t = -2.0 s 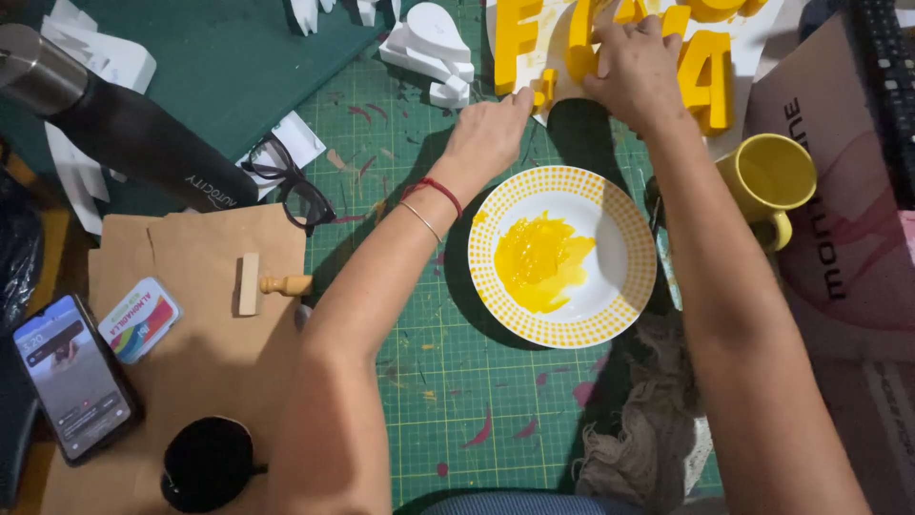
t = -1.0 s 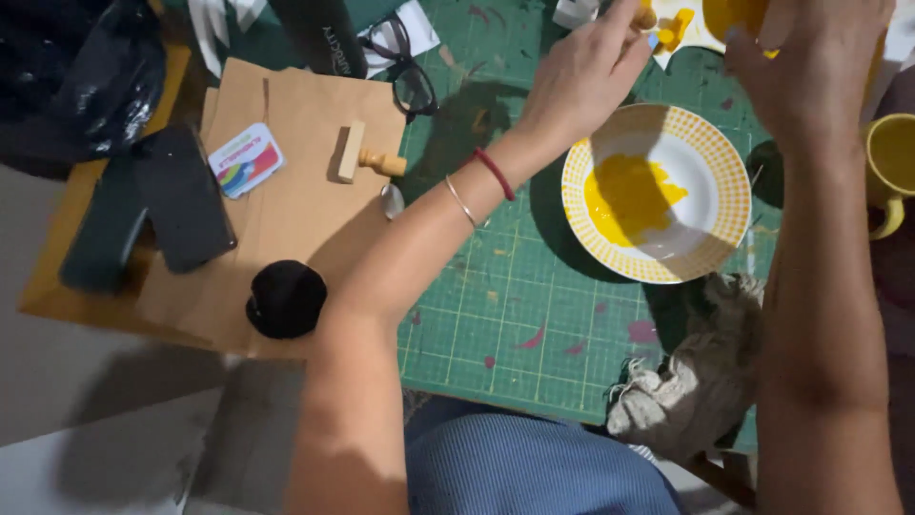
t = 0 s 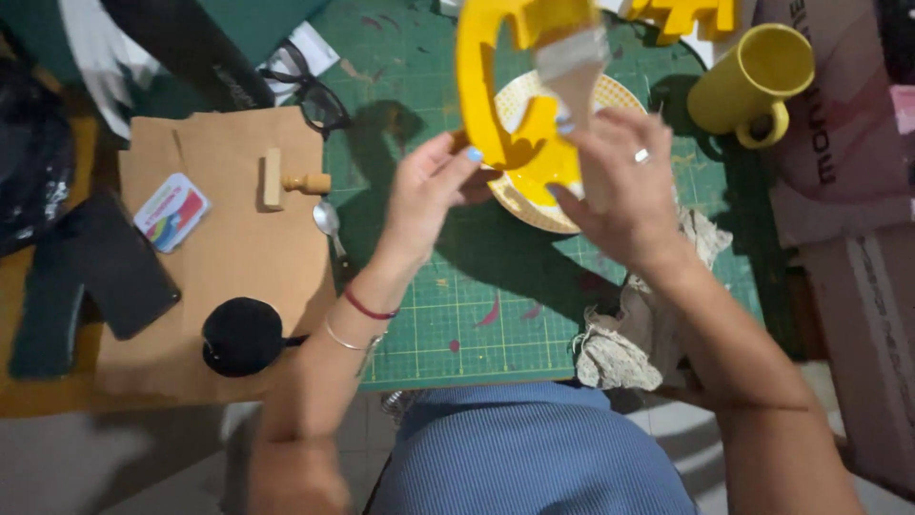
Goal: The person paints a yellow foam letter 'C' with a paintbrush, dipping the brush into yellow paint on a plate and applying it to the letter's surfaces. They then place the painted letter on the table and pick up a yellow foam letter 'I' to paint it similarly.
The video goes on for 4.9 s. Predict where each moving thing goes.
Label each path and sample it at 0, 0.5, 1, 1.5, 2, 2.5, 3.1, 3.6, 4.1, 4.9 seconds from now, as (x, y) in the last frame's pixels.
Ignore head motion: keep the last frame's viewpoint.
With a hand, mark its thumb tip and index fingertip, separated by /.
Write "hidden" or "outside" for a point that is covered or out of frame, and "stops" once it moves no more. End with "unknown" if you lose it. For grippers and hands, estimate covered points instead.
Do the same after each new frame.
yellow foam letter C: (479, 74) (431, 90) (457, 93) (508, 130) (515, 158) (521, 166) (520, 172) (522, 174) (511, 177) (478, 88)
wooden-handled paintbrush: (578, 97) (619, 143) (599, 155) (700, 113) (703, 123) (692, 129) (716, 115) (665, 122) (625, 141) (698, 76)
left hand: (479, 151)/(483, 128) (435, 145)/(446, 133) (446, 151)/(453, 126) (475, 174)/(491, 157) (472, 189)/(494, 172) (470, 195)/(494, 178) (468, 199)/(495, 189) (475, 204)/(499, 182) (481, 202)/(499, 180) (447, 148)/(462, 127)
right hand: (558, 178)/(571, 130) (645, 138)/(635, 147) (627, 140)/(618, 151) (782, 77)/(737, 96) (786, 83)/(727, 107) (762, 86)/(710, 110) (793, 70)/(742, 92) (722, 84)/(683, 110) (691, 109)/(649, 127) (750, 78)/(726, 59)

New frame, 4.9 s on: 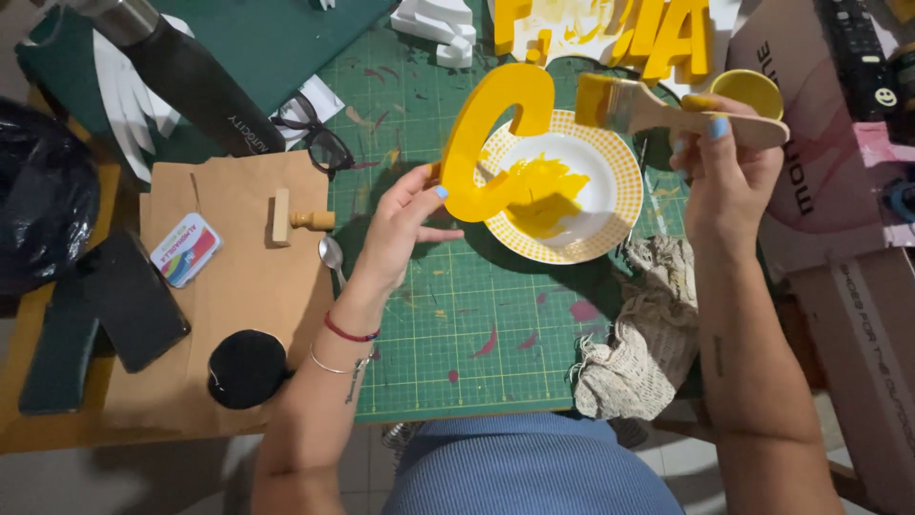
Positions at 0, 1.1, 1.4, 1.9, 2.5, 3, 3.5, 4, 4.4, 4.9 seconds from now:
yellow foam letter C: (472, 132) (447, 122) (486, 147) (500, 165) (508, 176) (506, 174) (504, 166) (486, 151) (502, 167) (505, 168)
wooden-handled paintbrush: (672, 119) (659, 144) (675, 156) (683, 147) (658, 156) (587, 184) (589, 159) (655, 140) (605, 169) (600, 166)
left hand: (444, 186)/(458, 167) (451, 190)/(453, 161) (467, 211)/(476, 175) (474, 225)/(487, 191) (480, 231)/(490, 194) (479, 234)/(487, 187) (488, 245)/(481, 180) (477, 223)/(475, 176) (488, 232)/(494, 193) (493, 251)/(501, 200)
right hand: (719, 120)/(697, 103) (711, 134)/(675, 127) (726, 137)/(685, 140) (722, 132)/(685, 137) (696, 136)/(665, 139) (615, 171)/(590, 165) (624, 139)/(600, 136) (715, 139)/(680, 142) (642, 165)/(625, 148) (634, 164)/(620, 144)

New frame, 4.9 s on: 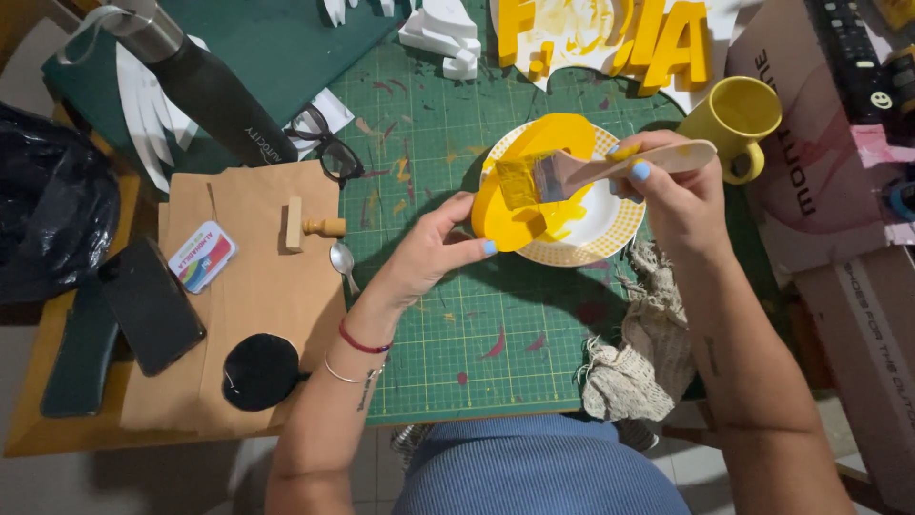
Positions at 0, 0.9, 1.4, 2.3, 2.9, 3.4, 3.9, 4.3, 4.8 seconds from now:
yellow foam letter C: (512, 172) (519, 171) (533, 172) (538, 175) (514, 155) (500, 155) (491, 144) stops
wooden-handled paintbrush: (603, 169) (603, 166) (686, 105) (709, 112) (581, 238) (590, 202) (609, 190) (609, 207) (614, 192)
left hand: (501, 252)/(508, 203) (503, 237)/(502, 194) (504, 245)/(507, 196) (502, 249)/(497, 186) (496, 234)/(480, 172) (488, 225)/(459, 165) (480, 218)/(449, 158) stops
right hand: (636, 167)/(622, 147) (647, 152)/(626, 144) (730, 94)/(715, 88) (747, 94)/(732, 91) (611, 249)/(587, 242) (591, 241)/(585, 219) (626, 223)/(615, 205) (616, 228)/(606, 212) (642, 207)/(621, 192)

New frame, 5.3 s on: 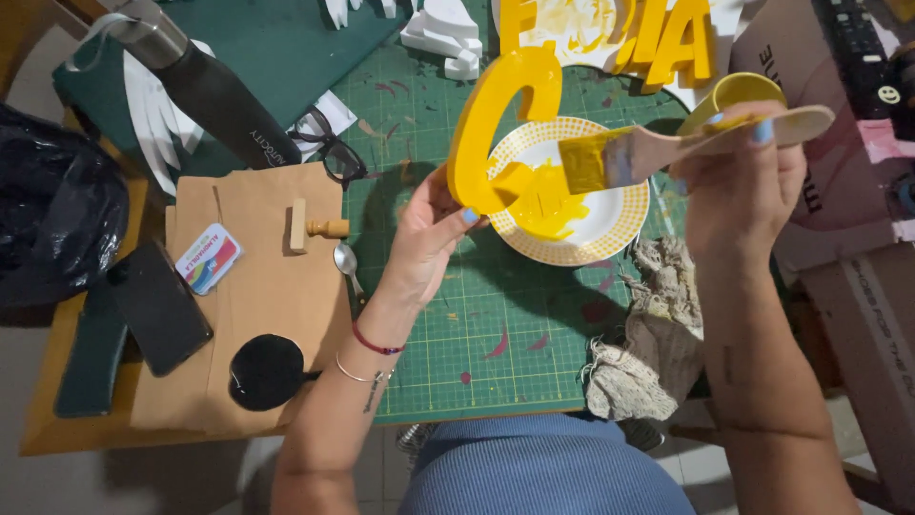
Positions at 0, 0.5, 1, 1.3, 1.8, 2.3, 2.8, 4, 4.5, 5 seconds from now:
yellow foam letter C: (476, 129) (487, 133) (487, 131) (485, 136) (472, 121) (465, 130) (460, 116) (477, 125) (482, 123) (461, 116)
wooden-handled paintbrush: (686, 146) (617, 181) (642, 167) (660, 155) (554, 249) (540, 256) (540, 258) (590, 232) (542, 261) (557, 239)
left hand: (472, 209)/(464, 163) (484, 219)/(471, 166) (492, 221)/(469, 161) (491, 218)/(466, 159) (481, 215)/(456, 156) (477, 212)/(450, 153) (484, 215)/(446, 151) (494, 225)/(462, 155) (490, 228)/(464, 160) (481, 216)/(446, 151)
right hand: (755, 126)/(722, 128) (662, 155)/(629, 161) (691, 137)/(660, 139) (710, 128)/(674, 129) (566, 267)/(546, 248) (540, 296)/(530, 269) (552, 296)/(536, 269) (610, 277)/(584, 241) (557, 297)/(530, 264) (559, 283)/(548, 249)

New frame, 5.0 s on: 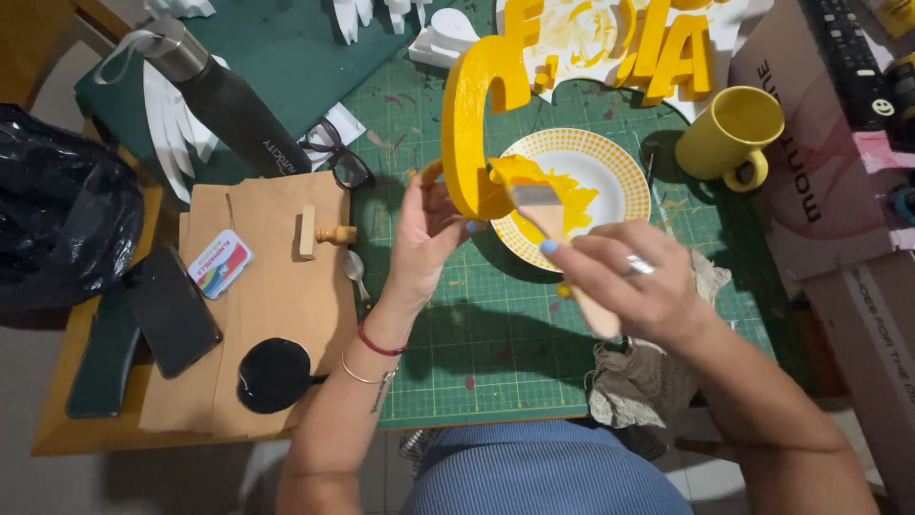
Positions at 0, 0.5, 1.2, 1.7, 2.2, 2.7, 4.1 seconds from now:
yellow foam letter C: (466, 126) (446, 117) (472, 136) (473, 132) (474, 135) (476, 135) (519, 170)
wooden-handled paintbrush: (558, 243) (611, 233) (604, 115) (569, 212) (629, 183) (648, 154) (731, 64)
left hand: (485, 222)/(452, 160) (465, 215)/(432, 157) (470, 224)/(454, 167) (472, 223)/(457, 163) (474, 222)/(457, 164) (472, 221)/(456, 167) (484, 245)/(492, 192)
right hand: (560, 286)/(549, 252) (645, 274)/(612, 242) (599, 137)/(600, 113) (572, 237)/(557, 209) (653, 216)/(625, 179) (664, 184)/(642, 149) (781, 18)/(757, 39)

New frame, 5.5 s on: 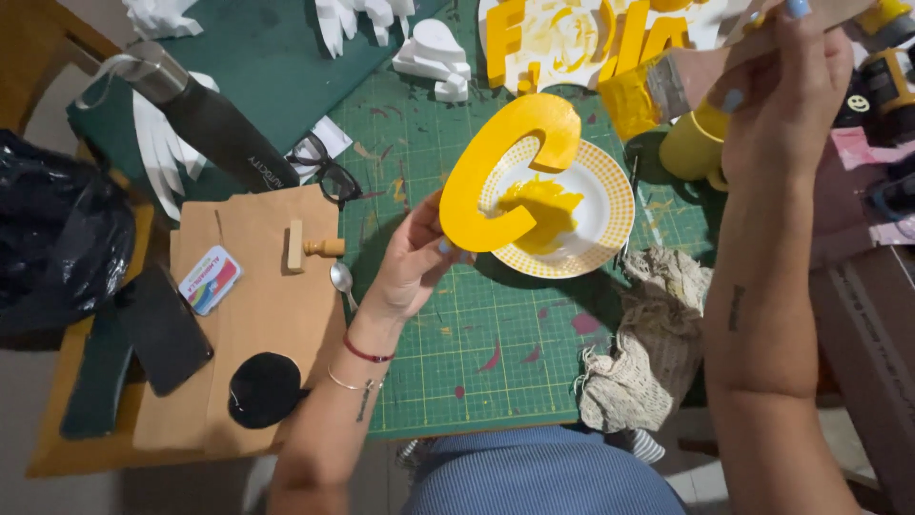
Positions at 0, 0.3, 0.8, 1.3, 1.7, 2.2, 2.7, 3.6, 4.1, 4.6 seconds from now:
yellow foam letter C: (478, 163) (456, 180) (458, 200) (462, 207) (464, 213) (431, 194) (414, 194) (421, 201) (437, 202) (441, 202)
wooden-handled paintbrush: (726, 60) (719, 57) (688, 65) (632, 92) (606, 114) (666, 82) (672, 184) (572, 238) (571, 251) (558, 256)
left hand: (450, 239)/(455, 190) (446, 264)/(443, 213) (443, 285)/(443, 235) (441, 294)/(442, 242) (443, 293)/(447, 242) (419, 288)/(425, 258) (416, 306)/(427, 263) (417, 310)/(398, 247) (426, 303)/(413, 251) (425, 301)/(415, 250)
right hand: (789, 16)/(767, 35) (783, 12)/(743, 67) (734, 26)/(721, 53) (659, 52)/(643, 89) (633, 70)/(612, 103) (708, 48)/(688, 59) (743, 172)/(699, 167) (587, 251)/(562, 242) (580, 260)/(554, 259) (561, 259)/(539, 261)

